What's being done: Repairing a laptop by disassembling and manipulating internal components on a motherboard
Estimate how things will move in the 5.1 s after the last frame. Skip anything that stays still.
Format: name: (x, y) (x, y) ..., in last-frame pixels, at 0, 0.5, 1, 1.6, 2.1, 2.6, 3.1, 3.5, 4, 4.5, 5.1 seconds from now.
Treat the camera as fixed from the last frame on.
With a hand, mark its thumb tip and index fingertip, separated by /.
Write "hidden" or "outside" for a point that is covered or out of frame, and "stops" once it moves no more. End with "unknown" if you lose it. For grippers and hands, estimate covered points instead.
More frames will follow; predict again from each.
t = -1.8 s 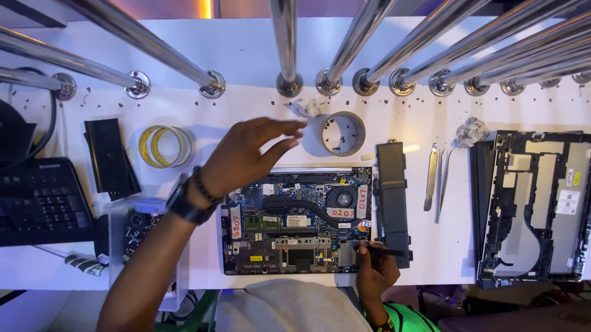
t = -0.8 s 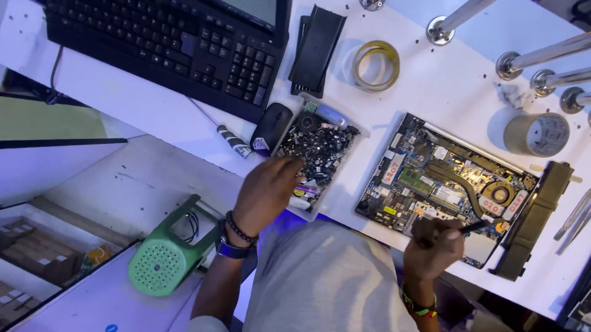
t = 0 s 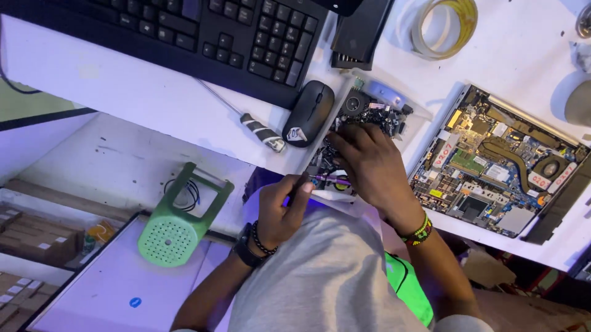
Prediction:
black precision screwdriver: (297, 187) (314, 182) (312, 183) (310, 184) (309, 185) (307, 185) (307, 188) (309, 188) (308, 191) (311, 189) (386, 214)
left hand: (308, 184)/(312, 189) (324, 174)/(320, 174) (324, 175)/(321, 171) (320, 179)/(322, 169) (319, 181)/(319, 170) (320, 182)/(319, 172) (322, 181)/(320, 171) (323, 180)/(324, 170) (324, 181)/(323, 173) (327, 183)/(325, 175) (373, 220)/(371, 211)
right hand: (336, 156)/(331, 136) (365, 153)/(367, 156) (365, 136)/(363, 124) (364, 145)/(365, 125) (344, 145)/(343, 141) (339, 147)/(344, 149) (379, 161)/(380, 152) (379, 183)/(379, 169) (379, 191)/(381, 173) (369, 169)/(375, 164) (396, 220)/(379, 203)

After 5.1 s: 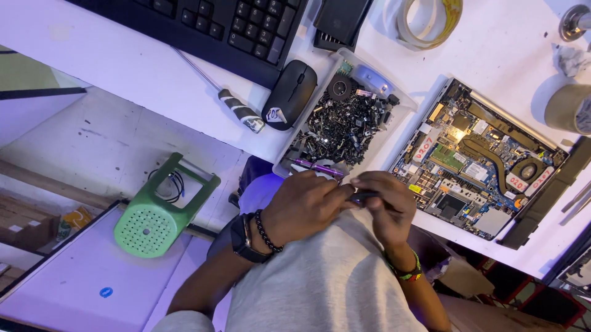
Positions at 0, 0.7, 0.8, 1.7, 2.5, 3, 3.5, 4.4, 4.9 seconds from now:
black precision screwdriver: (362, 196) (416, 204) (420, 204) (419, 195) (424, 195) (423, 198) (419, 194) (415, 195) (414, 196)
left hand: (348, 202)/(348, 192) (332, 146)/(345, 127) (324, 146)/(335, 133) (336, 142)/(346, 132) (327, 131)/(333, 120) (337, 142)/(346, 133) (332, 130)/(341, 118) (345, 133)/(347, 127) (339, 138)/(350, 125)
right hand: (371, 201)/(356, 186) (444, 192)/(415, 197) (448, 190)/(421, 195) (448, 180)/(420, 186) (451, 180)/(424, 184) (451, 182)/(424, 186) (443, 178)/(418, 184) stops

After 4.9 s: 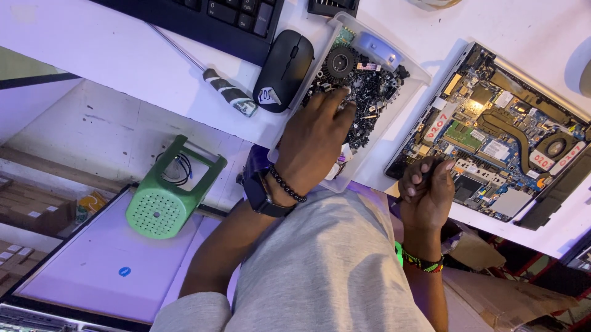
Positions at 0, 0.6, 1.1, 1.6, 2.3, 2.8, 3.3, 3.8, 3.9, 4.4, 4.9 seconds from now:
left hand: (339, 122)/(351, 107) (344, 127)/(347, 122) (332, 131)/(345, 104) (328, 127)/(342, 102) (340, 122)/(341, 116) (342, 120)/(346, 113) (350, 122)/(356, 117) (355, 121)/(368, 108) (349, 116)/(358, 105) (343, 118)/(351, 102) (346, 117)/(351, 106)

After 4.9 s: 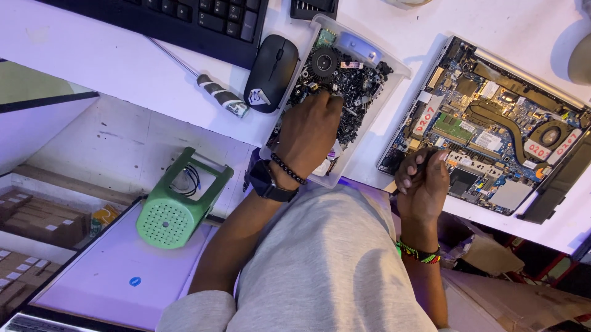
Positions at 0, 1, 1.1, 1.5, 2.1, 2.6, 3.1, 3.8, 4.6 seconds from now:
left hand: (334, 115)/(338, 104) (327, 116)/(331, 101) (324, 119)/(326, 103) (322, 119)/(319, 111) (327, 113)/(324, 109) (329, 114)/(327, 103) (331, 109)/(330, 105) (340, 110)/(348, 95) (343, 138)/(346, 131)
right hand: (445, 154)/(418, 161) (452, 154)/(424, 161) (451, 154)/(423, 161) (451, 155)/(424, 161) (451, 155)/(423, 162) (453, 154)/(424, 160) (456, 155)/(427, 161) (459, 152)/(429, 158) (447, 151)/(417, 158)

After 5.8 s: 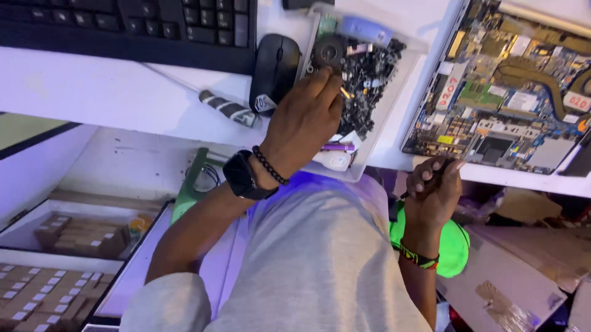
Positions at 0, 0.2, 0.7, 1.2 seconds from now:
black precision screwdriver: (434, 179) (438, 177) (446, 177) hidden
left hand: (337, 100)/(339, 93) (359, 118)/(372, 104) (343, 116)/(342, 109) (341, 115)/(339, 110)
right hand: (463, 165)/(435, 167) (456, 164)/(441, 166) (424, 163)/(415, 185) (349, 191)/(353, 199)

